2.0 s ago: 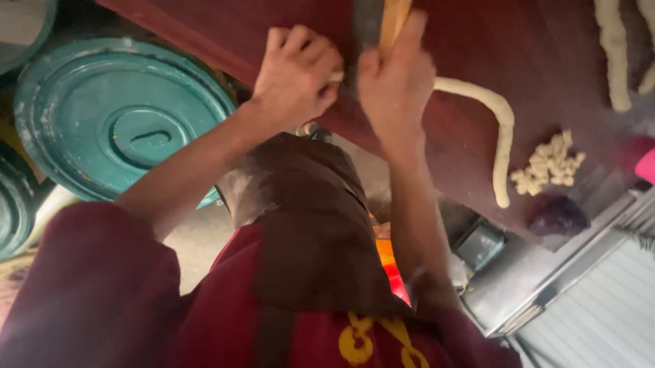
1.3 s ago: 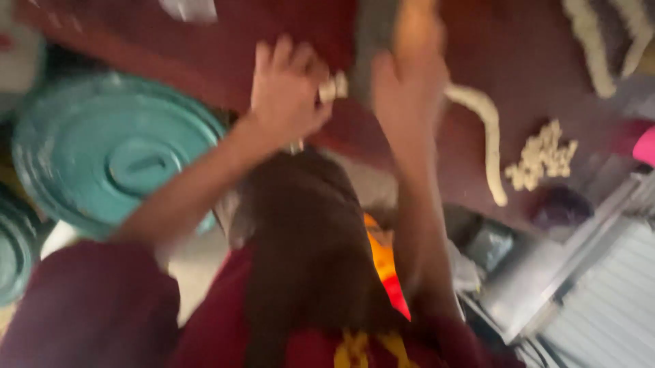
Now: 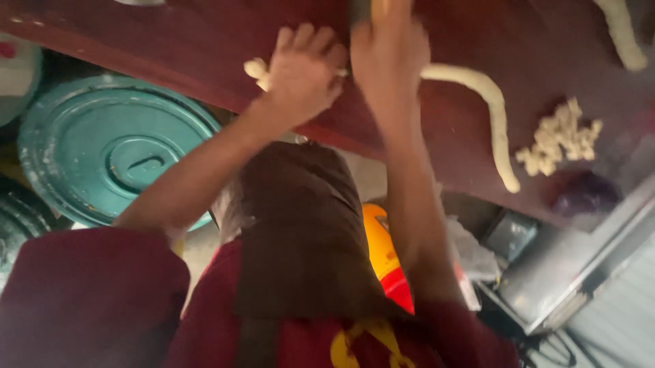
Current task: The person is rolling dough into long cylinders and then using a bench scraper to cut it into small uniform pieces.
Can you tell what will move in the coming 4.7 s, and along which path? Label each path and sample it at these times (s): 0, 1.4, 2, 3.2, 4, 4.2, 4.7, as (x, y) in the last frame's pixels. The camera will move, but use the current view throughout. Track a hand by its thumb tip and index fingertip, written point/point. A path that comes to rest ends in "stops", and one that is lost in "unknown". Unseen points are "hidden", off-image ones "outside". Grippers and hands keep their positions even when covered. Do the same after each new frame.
bench scraper with wooden handle: (368, 12) (396, 29) (433, 7) (438, 22) stops
long dough rope: (476, 81) (486, 98) (476, 100) stops
small flattened dough piece: hidden hidden (229, 91) (345, 140) (327, 130) (313, 114) (310, 128)
left hand: (335, 80)/(336, 61) (363, 80)/(364, 60) (238, 99)/(237, 75) (344, 148)/(350, 127) (322, 122)/(321, 119) (300, 108)/(307, 100) (298, 132)/(305, 118)
right hand: (374, 36)/(400, 8) (394, 55)/(416, 40) (425, 48)/(442, 19) (347, 140)/(345, 137) (333, 124)/(332, 123) (328, 104)/(321, 106) (325, 121)/(317, 118)

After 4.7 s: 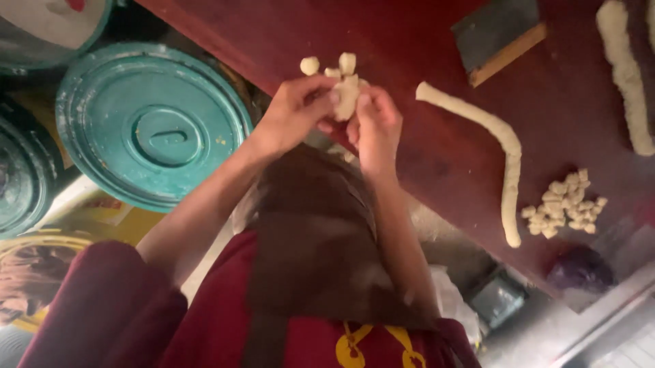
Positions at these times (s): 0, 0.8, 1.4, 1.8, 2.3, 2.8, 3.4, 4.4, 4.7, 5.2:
long dough rope: (499, 130) (499, 130) (499, 130) (499, 130) (499, 130) (499, 130) (499, 130) (499, 130) (499, 130) (542, 181)
handful of cut dough pieces: (331, 68) (350, 116) (555, 253) (577, 249) hidden hidden hidden hidden hidden hidden
small flattened dough piece: (346, 98) hidden hidden hidden hidden (568, 239) (586, 217) hidden hidden hidden
left hand: (334, 97)/(344, 87) (344, 126)/(351, 106) (555, 246)/(577, 233) (578, 251)/(605, 231) (576, 258)/(588, 244) (564, 226)/(570, 221) (596, 207)/(600, 214) (609, 238)/(630, 238) (549, 199)/(575, 194) (466, 159)/(483, 139)
right hand: (362, 95)/(355, 92) (358, 127)/(367, 106) (568, 256)/(564, 240) (602, 277)/(620, 266) (624, 290)/(640, 289) (574, 261)/(596, 260) (563, 277)/(571, 276) (596, 278)/(607, 282) (570, 255)/(579, 251) (504, 180)/(529, 165)

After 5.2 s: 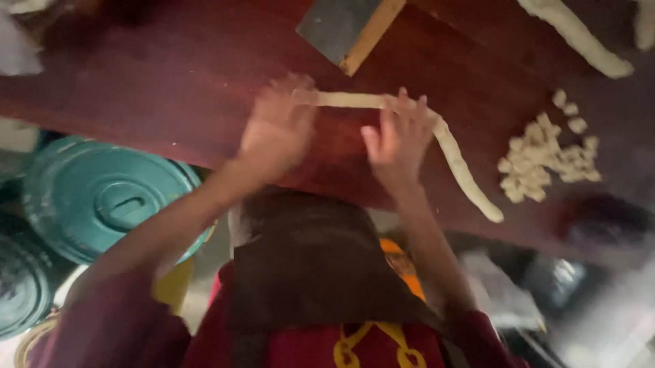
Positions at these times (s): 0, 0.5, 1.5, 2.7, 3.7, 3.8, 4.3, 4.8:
bench scraper with wooden handle: (348, 29) (392, 55) (474, 132) stops
long dough rope: (409, 105) (532, 174) (540, 179) (520, 216) (462, 180) (451, 171) (490, 202) (503, 228)
left hand: (314, 120)/(315, 90) (395, 164)/(401, 119) (489, 168)/(509, 126) (419, 221)/(436, 189) (445, 188)/(466, 145) (451, 178)/(467, 130) (404, 189)/(415, 144) (388, 235)/(389, 198)
right hand: (374, 123)/(391, 94) (447, 44)/(459, 50) (501, 139)/(524, 124) (472, 211)/(502, 186) (445, 164)/(473, 140) (457, 149)/(486, 127) (403, 185)/(440, 151) (416, 200)/(443, 174)

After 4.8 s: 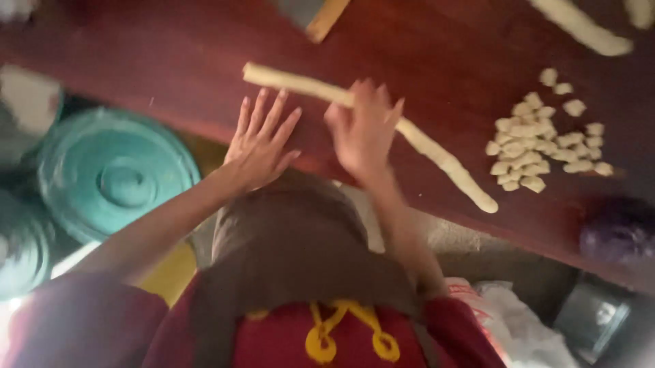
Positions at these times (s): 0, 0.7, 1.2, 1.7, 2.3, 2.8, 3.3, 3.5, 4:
bench scraper with wooden handle: (312, 14) (337, 11) (277, 58) (314, 39) (302, 24) (324, 72) (335, 27) (364, 62) (357, 57)
long dough rope: (381, 110) (290, 44) (293, 39) (296, 60) (327, 51) (336, 53) (337, 70) (339, 79) (339, 79)
handful of cut dough pieces: hidden hidden hidden hidden hidden hidden hidden (266, 66) (284, 68)
left hand: (297, 155)/(295, 110) (246, 62)/(247, 28) (249, 55)/(247, 35) (251, 65)/(253, 40) (268, 63)/(267, 43) (278, 61)/(281, 37) (274, 69)/(274, 51) (270, 76)/(277, 55) (287, 78)/(288, 60)
right hand: (326, 116)/(353, 84) (339, 8)/outside (260, 69)/(280, 42) (287, 45)/(308, 14) (296, 50)/(321, 18) (298, 70)/(323, 36) (312, 23)/outside (322, 50)/(341, 24) (344, 30)/(354, 19)

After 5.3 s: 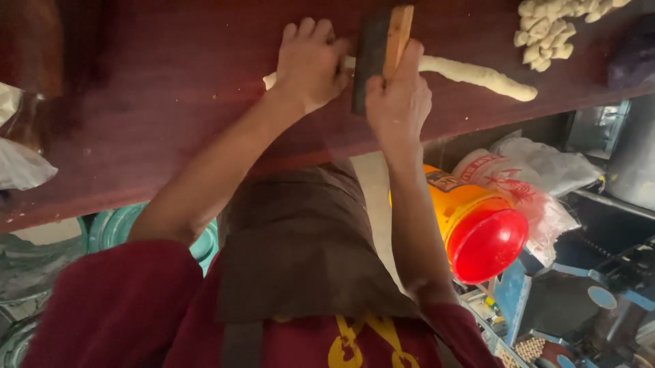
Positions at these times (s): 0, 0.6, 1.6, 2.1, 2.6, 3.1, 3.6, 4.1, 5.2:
bench scraper with wooden handle: (381, 56) (394, 59) outside stops
long dough rope: (440, 66) (446, 71) (423, 81) (423, 81) (423, 81) (422, 89) (419, 101) (387, 73) (330, 114)
handful of cut dough pieces: (270, 81) (270, 81) (243, 110) (295, 109) (560, 49) (558, 31) hidden hidden hidden
left hand: (346, 72)/(347, 50) (353, 69)/(352, 48) (237, 126)/(209, 97) (308, 111)/(303, 84) (570, 15)/(557, 12) (419, 105)/(432, 78) (402, 121)/(413, 99) (452, 118)/(466, 69) (426, 177)/(434, 139)
right hand: (380, 74)/(410, 41) (392, 74)/(424, 38) (284, 113)/(283, 96) (313, 117)/(307, 96) (584, 68)/(590, 52) (513, 118)/(540, 101) (477, 130)/(497, 111) (453, 82)/(499, 50) (435, 173)/(465, 139)

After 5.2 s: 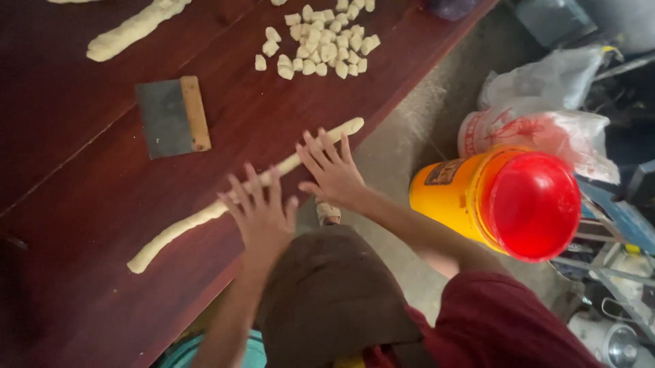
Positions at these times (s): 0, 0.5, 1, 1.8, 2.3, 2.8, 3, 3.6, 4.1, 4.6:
long dough rope: (246, 190) (246, 173) (240, 165) (290, 144) (276, 153) (276, 166) (263, 181) (288, 155) (282, 149) (286, 185)
left hand: (287, 197)/(263, 168) (267, 179)/(238, 153) (293, 123)/(265, 95) (312, 167)/(273, 152) (313, 141)/(282, 117) (234, 238)/(200, 229) (216, 244)/(184, 232) (231, 205)/(196, 188) (239, 201)/(204, 186) (198, 321)/(170, 316)
right hand: (296, 187)/(297, 143) (315, 166)/(317, 122) (317, 93)/(337, 49) (371, 104)/(374, 63) (296, 115)/(293, 79) (298, 194)/(287, 158) (245, 240)/(225, 206) (239, 218)/(221, 180) (268, 208)/(249, 172) (231, 145)/(234, 107)

